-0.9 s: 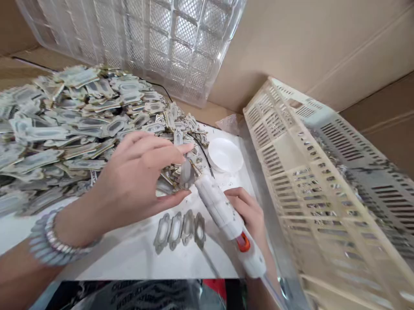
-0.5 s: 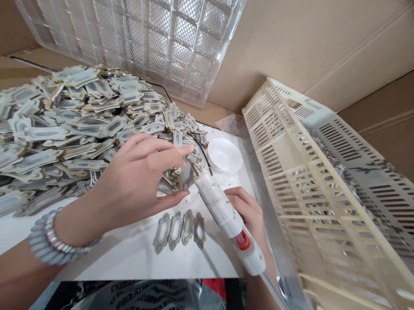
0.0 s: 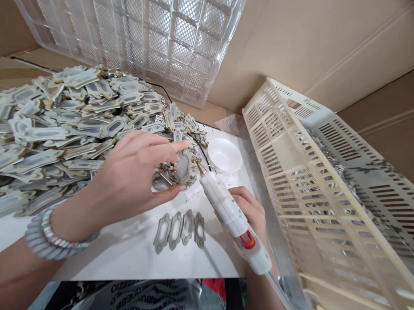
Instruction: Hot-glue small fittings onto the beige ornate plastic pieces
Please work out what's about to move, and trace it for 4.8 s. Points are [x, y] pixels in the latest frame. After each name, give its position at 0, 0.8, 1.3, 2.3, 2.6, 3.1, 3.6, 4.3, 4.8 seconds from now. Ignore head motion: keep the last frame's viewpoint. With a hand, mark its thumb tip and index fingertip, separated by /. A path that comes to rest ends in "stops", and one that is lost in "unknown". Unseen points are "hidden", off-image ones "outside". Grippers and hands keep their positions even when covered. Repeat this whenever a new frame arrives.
white hot glue gun: [233, 219] [222, 225] [222, 224] [236, 197] [236, 197] [237, 202] [236, 210] [221, 222] [219, 222]
beige ornate plastic piece: [183, 165] [180, 160] [177, 158] [185, 166] [189, 165] stops
beige ornate plastic piece: [162, 232] [162, 232] [162, 232] [162, 232] [162, 232] [162, 232] [163, 201] [181, 175] [179, 176]
left hand: [184, 178]/[185, 147] [180, 172]/[172, 170] [179, 169]/[182, 149] [186, 175]/[187, 152] [187, 182]/[197, 144] [152, 251]/[168, 214] [168, 215]/[164, 183] [188, 193]/[181, 153] [188, 192]/[184, 154]
right hand: [223, 208]/[217, 212] [215, 211]/[208, 214] [216, 211]/[208, 214] [224, 198]/[223, 203] [224, 197]/[223, 202] [223, 199]/[222, 201] [220, 204]/[222, 208] [216, 208]/[208, 209] [214, 208]/[206, 208]

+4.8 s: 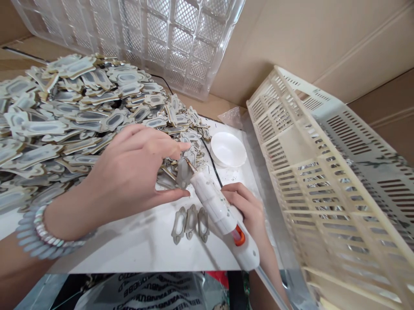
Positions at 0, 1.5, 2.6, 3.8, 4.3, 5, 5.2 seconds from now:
white hot glue gun: [224, 217] [219, 224] [221, 221] [238, 196] [237, 196] [221, 215] [218, 217]
beige ornate plastic piece: [183, 171] [178, 158] [176, 157] [173, 162] [173, 161] hidden hidden
beige ornate plastic piece: [179, 225] [179, 225] [179, 225] [179, 225] [180, 228] [178, 164] [179, 169]
left hand: [192, 188]/[187, 148] [173, 165]/[167, 166] [170, 167]/[166, 161] [173, 183]/[175, 159] [174, 243]/[187, 212] [181, 179]/[173, 150] [182, 179]/[179, 150]
right hand: [218, 204]/[209, 203] [216, 208]/[210, 212] [218, 205]/[211, 210] [227, 194]/[225, 197] [226, 195]/[226, 198] [219, 204]/[210, 203] [217, 204]/[208, 205]

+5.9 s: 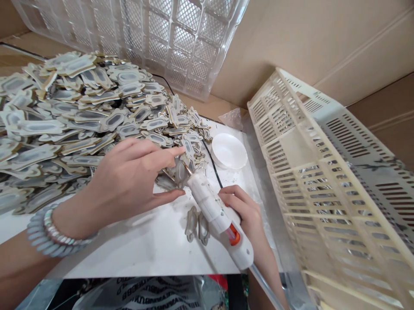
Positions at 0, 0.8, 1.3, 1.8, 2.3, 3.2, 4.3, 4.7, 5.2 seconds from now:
white hot glue gun: [219, 217] [221, 218] [229, 214] [218, 223] [217, 222] [217, 221] [224, 205] [236, 199] [243, 196]
beige ornate plastic piece: [180, 171] [181, 172] [182, 171] [177, 161] [179, 162] [177, 161] [174, 160] [168, 154] [168, 154]
left hand: [183, 182]/[181, 154] [186, 189]/[181, 154] [187, 188]/[183, 153] [184, 175]/[177, 153] [182, 174]/[165, 168] [185, 176]/[168, 162] [181, 176]/[168, 155] [173, 162]/[170, 138] [191, 219]/[190, 190]
right hand: [217, 207]/[208, 207] [219, 207]/[210, 207] [222, 204]/[215, 206] [217, 211]/[211, 215] [215, 211]/[209, 215] [216, 212]/[210, 216] [220, 207]/[218, 210] [224, 196]/[229, 207] [229, 195]/[229, 200]

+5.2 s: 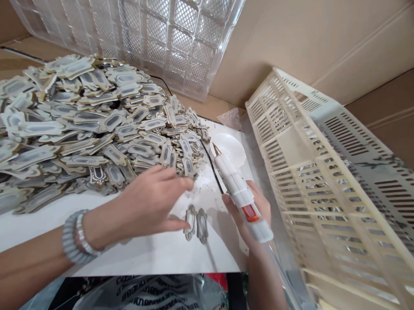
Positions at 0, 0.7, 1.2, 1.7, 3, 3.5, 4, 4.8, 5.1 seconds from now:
white hot glue gun: [241, 195] [234, 217] [219, 219] [220, 217] [218, 222] stops
beige ornate plastic piece: [190, 221] [180, 169] [181, 173] [181, 173] [174, 160] stops
left hand: [190, 218]/[188, 189] [185, 183]/[175, 159] [184, 183]/[170, 170] [183, 182]/[170, 170] [180, 171]/[178, 142] [183, 170]/[162, 169] [184, 170]/[163, 172] [181, 169]/[163, 169] [181, 168]/[163, 170]
right hand: [227, 194]/[226, 199] [220, 205]/[219, 208] [217, 208]/[209, 210] [217, 208]/[209, 208] [214, 211]/[210, 214] stops

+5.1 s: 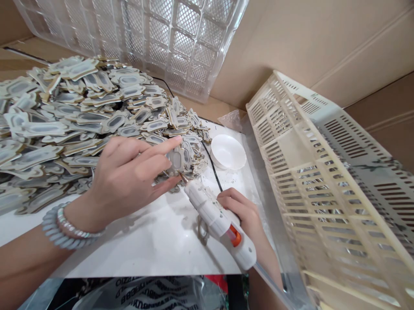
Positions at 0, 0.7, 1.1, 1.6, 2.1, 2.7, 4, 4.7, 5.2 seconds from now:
white hot glue gun: [219, 223] [221, 223] [226, 210] [245, 196] [246, 196] [245, 195] [226, 224] [223, 221] [224, 220]
beige ornate plastic piece: [177, 159] [174, 159] [170, 158] [171, 171] [175, 162] [175, 162] hidden hidden hidden
beige ornate plastic piece: [202, 230] [202, 230] [202, 230] [202, 230] [202, 230] [205, 228] [187, 173] stops
left hand: [184, 169]/[165, 171] [184, 172]/[176, 148] [181, 169]/[165, 145] [174, 175]/[186, 145] [178, 173]/[181, 137] [202, 241]/[203, 215] [192, 183]/[184, 158] [190, 185]/[187, 152] [190, 184]/[187, 150]
right hand: [216, 213]/[211, 217] [216, 213]/[212, 217] [221, 208]/[218, 210] [229, 198]/[229, 199] [229, 196]/[229, 199] [229, 195]/[229, 200] [220, 207]/[211, 210] stops

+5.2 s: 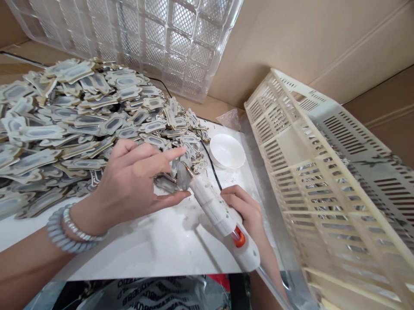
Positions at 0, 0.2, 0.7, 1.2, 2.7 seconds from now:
beige ornate plastic piece: [183, 175] [183, 175] [183, 175] [178, 167] [174, 159]
left hand: [189, 184]/[185, 151] [189, 185]/[185, 152] [189, 183]/[184, 152] [190, 186]/[180, 147] [180, 167]/[190, 140]

